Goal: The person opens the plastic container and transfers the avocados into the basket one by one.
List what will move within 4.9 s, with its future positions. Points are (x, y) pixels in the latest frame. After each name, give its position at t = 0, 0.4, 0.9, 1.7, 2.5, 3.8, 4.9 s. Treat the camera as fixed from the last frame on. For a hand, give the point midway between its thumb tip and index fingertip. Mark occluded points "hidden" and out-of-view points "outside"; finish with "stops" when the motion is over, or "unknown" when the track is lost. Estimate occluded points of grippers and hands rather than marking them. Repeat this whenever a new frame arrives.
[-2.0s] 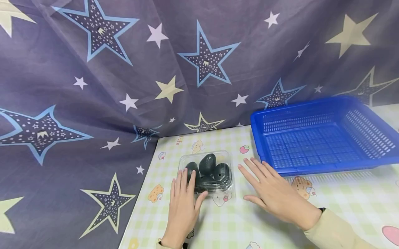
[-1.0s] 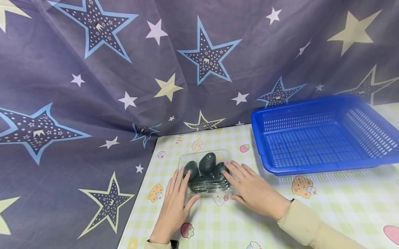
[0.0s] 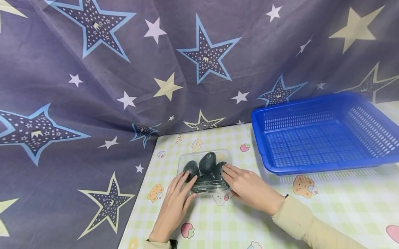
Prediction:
clear plastic clamshell container: (206, 172) (206, 172) (206, 171) (206, 171) (204, 171) (201, 173) (204, 164)
left hand: (192, 184) (192, 183) (185, 184) (185, 184) (184, 179) (172, 160) (166, 142)
right hand: (221, 180) (220, 181) (220, 180) (219, 180) (218, 175) (218, 155) (220, 138)

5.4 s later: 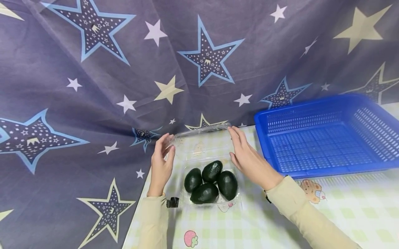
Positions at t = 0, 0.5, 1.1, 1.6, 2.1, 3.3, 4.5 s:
dark green avocado: (228, 185) (228, 185) (228, 185) (228, 185) (230, 184) (228, 185) (233, 175)
left hand: (167, 140) (166, 142) (168, 155) (170, 165) (176, 171) (178, 176) (179, 176)
right hand: (224, 140) (225, 143) (220, 152) (215, 163) (215, 173) (215, 185) (215, 178)

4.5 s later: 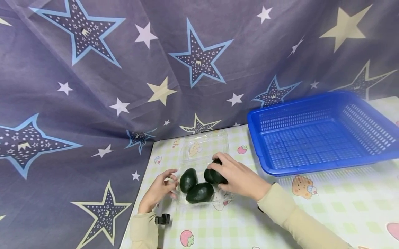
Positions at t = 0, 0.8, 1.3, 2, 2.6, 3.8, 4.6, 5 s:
dark green avocado: (219, 173) (234, 159) (250, 152) (267, 144) (279, 147) (283, 152) (290, 153) (290, 153)
right hand: (208, 177) (221, 162) (236, 154) (252, 145) (268, 144) (269, 152) (238, 146) (217, 157)

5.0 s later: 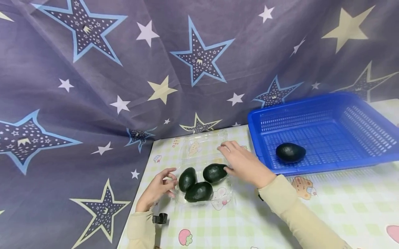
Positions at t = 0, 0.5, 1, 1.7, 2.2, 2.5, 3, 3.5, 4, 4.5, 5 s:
dark green avocado: (215, 173) (212, 174) (212, 175) (210, 173) (210, 162) (218, 157) (234, 150) (251, 144) (269, 144) (275, 155) (277, 159)
right hand: (217, 157) (206, 170) (206, 174) (204, 174) (205, 163) (213, 158) (228, 150) (245, 145) (262, 144) (267, 152) (268, 154)

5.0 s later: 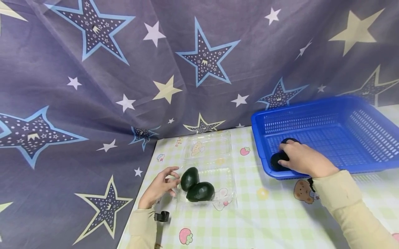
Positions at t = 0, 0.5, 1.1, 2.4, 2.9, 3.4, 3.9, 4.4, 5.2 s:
dark green avocado: (201, 192) (201, 192) (201, 192) (198, 193) (197, 189) (211, 172) (229, 150) (253, 140) (276, 141)
right hand: (271, 156) (250, 148) (208, 163) (194, 192) (194, 188) (210, 171) (227, 151) (250, 139) (271, 138)

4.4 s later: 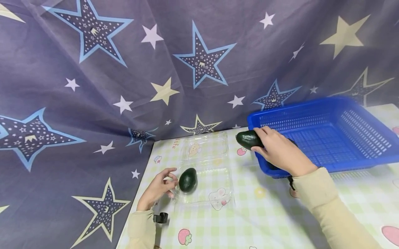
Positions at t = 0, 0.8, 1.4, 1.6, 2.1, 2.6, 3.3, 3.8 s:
dark green avocado: (250, 140) (272, 140) (274, 148) stops
right hand: (247, 139) (267, 138) (267, 146) (264, 147) (250, 141) (220, 148) (190, 169) (183, 176)

